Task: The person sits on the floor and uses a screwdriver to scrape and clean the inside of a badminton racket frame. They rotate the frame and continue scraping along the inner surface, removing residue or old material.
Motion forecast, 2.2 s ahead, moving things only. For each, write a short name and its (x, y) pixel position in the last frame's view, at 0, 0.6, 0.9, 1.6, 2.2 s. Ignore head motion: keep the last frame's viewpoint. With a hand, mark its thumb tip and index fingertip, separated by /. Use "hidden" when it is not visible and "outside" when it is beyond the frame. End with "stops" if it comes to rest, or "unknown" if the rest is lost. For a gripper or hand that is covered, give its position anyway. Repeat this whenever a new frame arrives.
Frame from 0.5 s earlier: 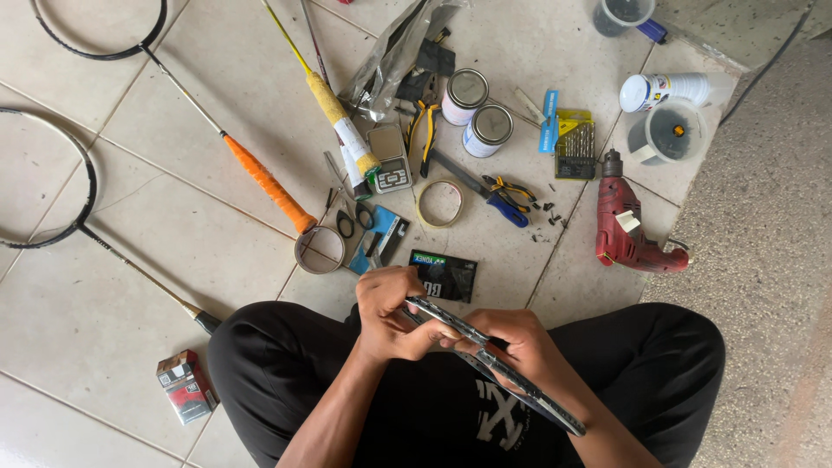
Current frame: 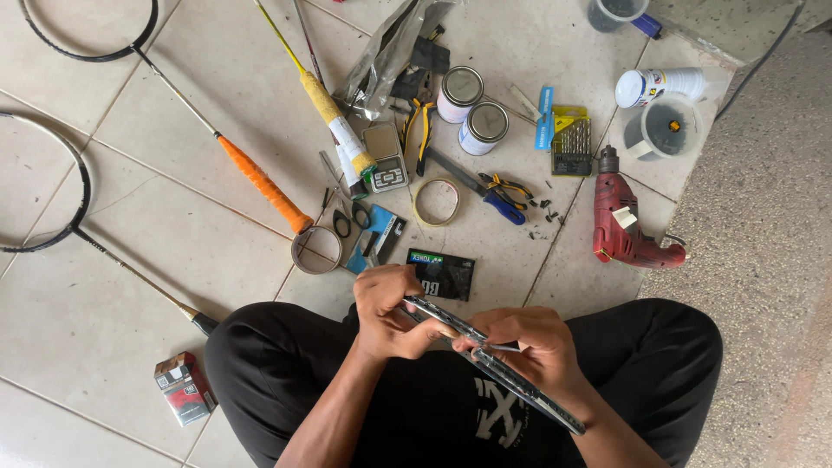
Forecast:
black badminton racket with blue shaft: (494, 364) (488, 364) (490, 364) (492, 363) (484, 334)
left hand: (445, 329)/(416, 307) (441, 329)/(413, 310) (444, 330)/(414, 308) (438, 328)/(411, 309) (430, 288)/(391, 280)
right hand: (476, 349)/(483, 349) (451, 348)/(450, 344) (462, 342)/(459, 342) (449, 348)/(445, 343) (473, 291)/(459, 282)

